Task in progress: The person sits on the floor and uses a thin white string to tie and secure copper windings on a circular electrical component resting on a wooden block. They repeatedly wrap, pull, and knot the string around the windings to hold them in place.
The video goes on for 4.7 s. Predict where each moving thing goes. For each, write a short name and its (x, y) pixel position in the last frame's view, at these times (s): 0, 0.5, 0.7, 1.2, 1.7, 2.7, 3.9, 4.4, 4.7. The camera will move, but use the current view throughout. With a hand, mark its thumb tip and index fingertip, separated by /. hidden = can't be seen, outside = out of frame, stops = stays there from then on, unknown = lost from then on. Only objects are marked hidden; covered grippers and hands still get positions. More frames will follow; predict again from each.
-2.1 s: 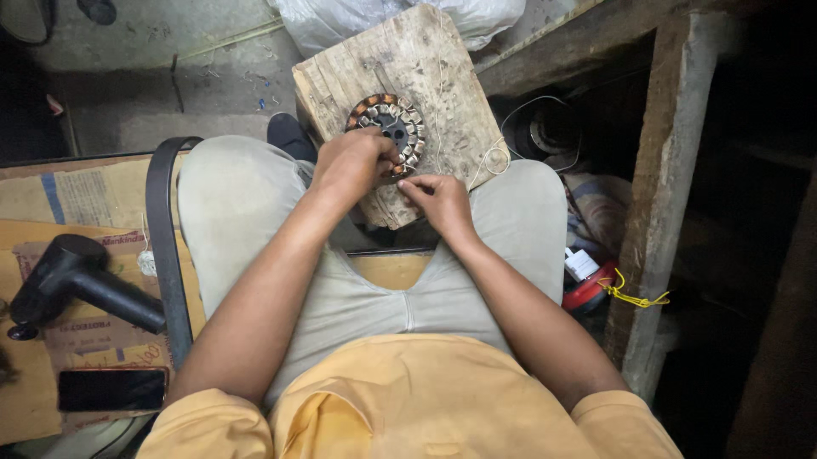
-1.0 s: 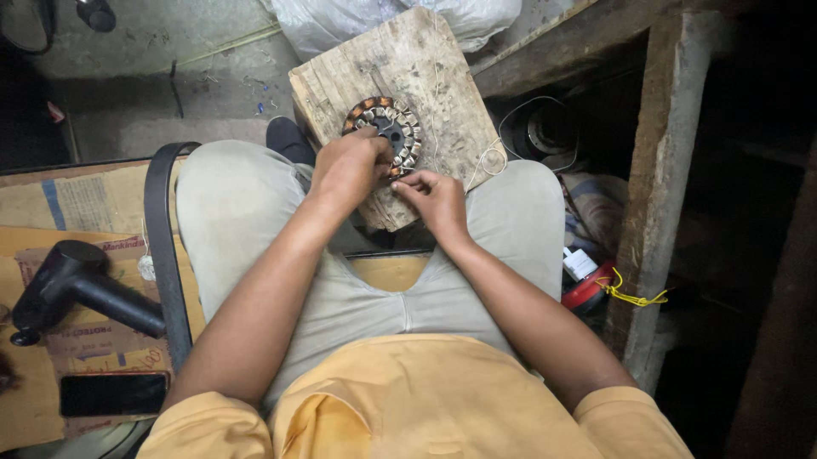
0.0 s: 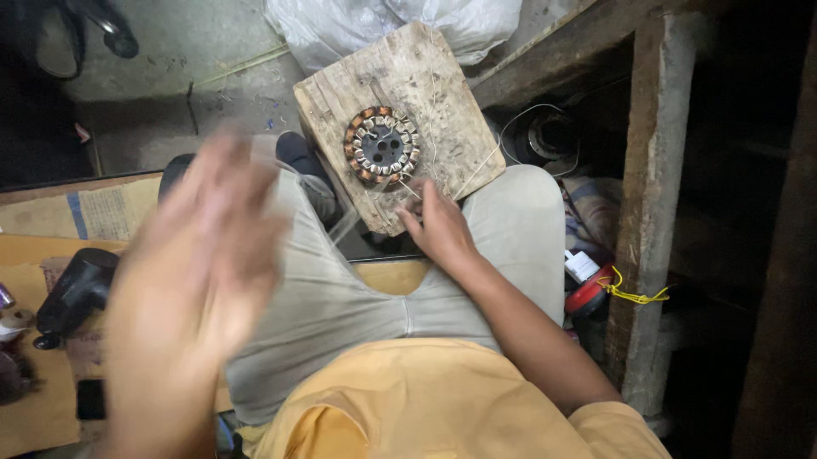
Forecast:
thin white string: (415, 193) (408, 237) (395, 258) (406, 178) (408, 167) (406, 239) (388, 193) (426, 239) (429, 252)
left hand: (194, 207)/(210, 166) (365, 214)/(389, 226) (395, 191)/(414, 204) (384, 188)/(402, 202) (376, 186)/(389, 194) (401, 375)/(410, 347) (388, 162)/(396, 165) (471, 455)/(461, 440) (487, 455)/(482, 434)
right hand: (396, 210)/(411, 185) (432, 276)/(424, 285) (417, 391)/(409, 384) (457, 119)/(450, 122) (488, 29)/(483, 28) (456, 212)/(452, 212) (435, 206)/(431, 205) (417, 202)/(408, 190) (404, 189)/(394, 194)

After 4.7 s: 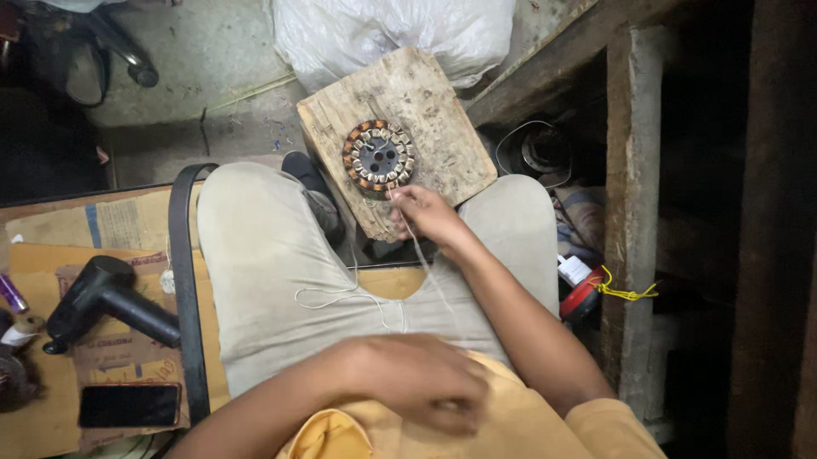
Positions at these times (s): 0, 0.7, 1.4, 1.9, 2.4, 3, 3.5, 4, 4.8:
thin white string: (419, 250) (409, 246) (394, 263) stops
left hand: (469, 436)/(466, 419) (384, 193)/(378, 189) (379, 186)/(378, 181) (381, 182)/(384, 176) (392, 195)/(372, 185) (392, 195)/(374, 184) (393, 206)/(379, 194) (375, 189)/(383, 172) (384, 182)/(379, 174)
right hand: (397, 196)/(389, 202) (398, 203)/(399, 197) (388, 185)/(395, 181) (393, 186)/(398, 184) (393, 188)/(388, 173) (396, 184)/(394, 167) (392, 192)/(399, 186) (389, 202)/(399, 195) (390, 212)/(400, 202)

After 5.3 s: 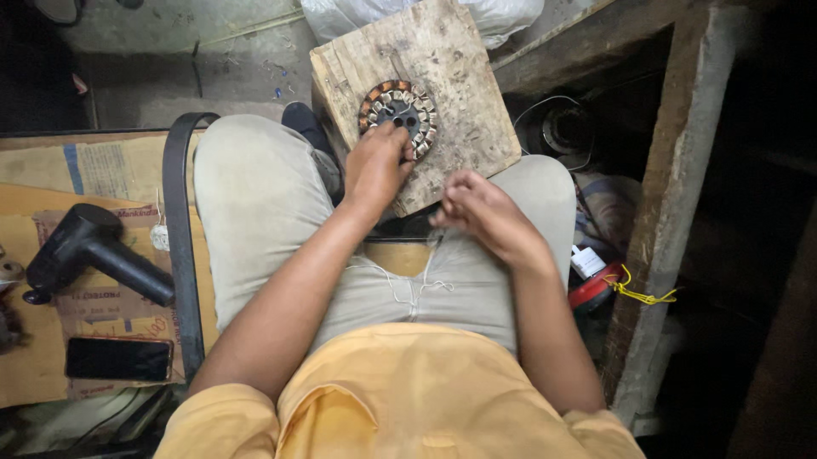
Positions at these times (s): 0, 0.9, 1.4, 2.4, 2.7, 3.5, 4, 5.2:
thin white string: (430, 255) (482, 216) (485, 218) (536, 217) (526, 220) (456, 234) (506, 221) (430, 238)
left hand: (408, 163)/(405, 153) (369, 190)/(369, 175) (390, 190)/(370, 193) (433, 232)/(453, 226) (435, 205)/(446, 202) (419, 196)/(406, 201) (412, 153)/(417, 151) (399, 151)/(402, 143)
right hand: (454, 193)/(449, 192) (399, 237)/(383, 227) (392, 233)/(386, 224) (437, 165)/(423, 163) (455, 161)/(456, 164) (462, 151)/(443, 164) (419, 180)/(420, 175) (433, 181)/(441, 179)

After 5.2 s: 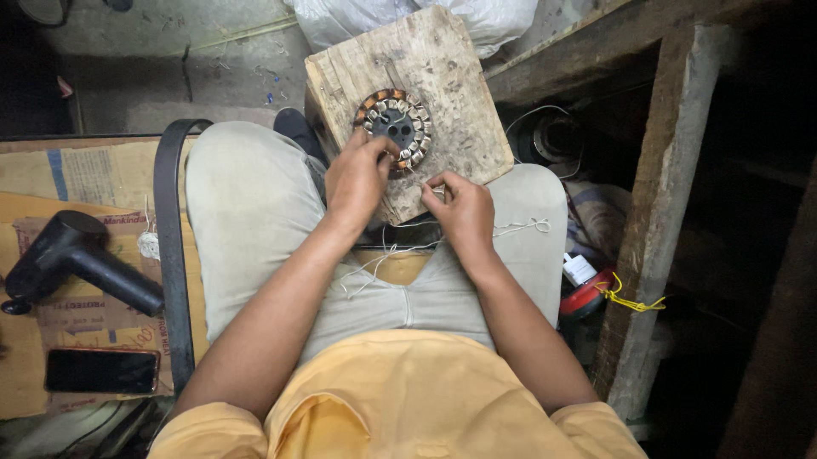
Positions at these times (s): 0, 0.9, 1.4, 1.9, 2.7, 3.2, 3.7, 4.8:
left hand: (390, 160)/(394, 152) (392, 163)/(400, 153) (393, 164)/(396, 153) (393, 163)/(396, 152) (394, 163)/(397, 152) (392, 163)/(397, 152) (394, 162)/(398, 151) (414, 188)/(425, 176)
right hand: (424, 189)/(432, 187) (424, 187)/(432, 187) (411, 196)/(418, 194) (401, 197)/(402, 196) (405, 187)/(410, 189) (407, 190)/(412, 191) (406, 197)/(412, 201) (413, 210)/(423, 209)

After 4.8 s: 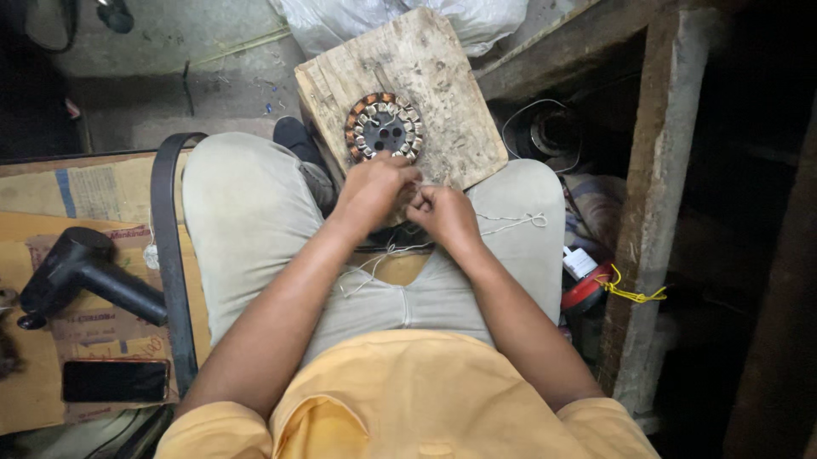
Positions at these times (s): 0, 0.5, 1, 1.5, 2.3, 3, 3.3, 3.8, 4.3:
left hand: (409, 189)/(419, 176) (391, 169)/(382, 161) (395, 170)/(389, 163) (382, 155)/(381, 150) stops
right hand: (410, 210)/(419, 209) (411, 195)/(420, 200) (407, 192)/(411, 198) (414, 186)/(420, 196) (411, 187)/(418, 196) (415, 183)/(418, 190) (416, 183)/(416, 191) (416, 183)/(416, 190) (409, 186)/(416, 194)

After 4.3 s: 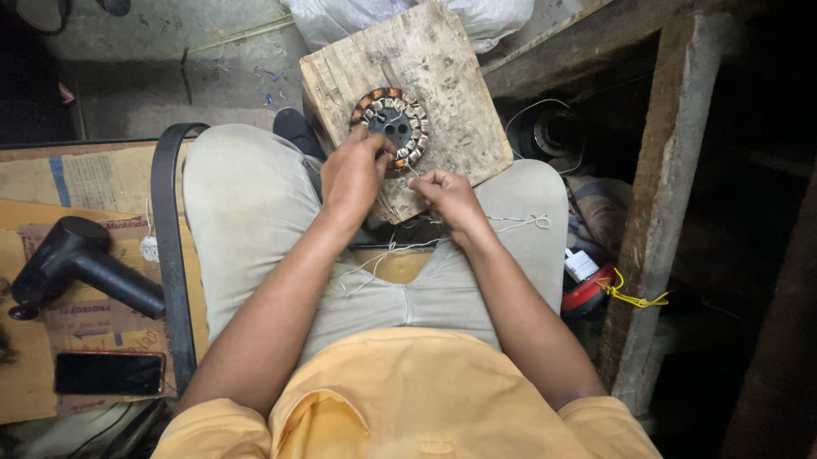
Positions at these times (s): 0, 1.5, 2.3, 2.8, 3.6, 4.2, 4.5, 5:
thin white string: (421, 244) (422, 244) (418, 244) (503, 258) (429, 257) (400, 258) stops
left hand: (388, 159)/(389, 151) (385, 157)/(391, 151) (391, 135)/(390, 133) outside (399, 338)/(422, 330) (374, 216)/(353, 206) (390, 179)/(382, 171) (400, 174)/(396, 176)
right hand: (412, 183)/(419, 191) (402, 184)/(405, 190) (397, 192)/(397, 184) (386, 221)/(399, 174) (488, 250)/(485, 236) (404, 165)/(414, 171) (409, 177)/(415, 173) (418, 193)/(421, 180)

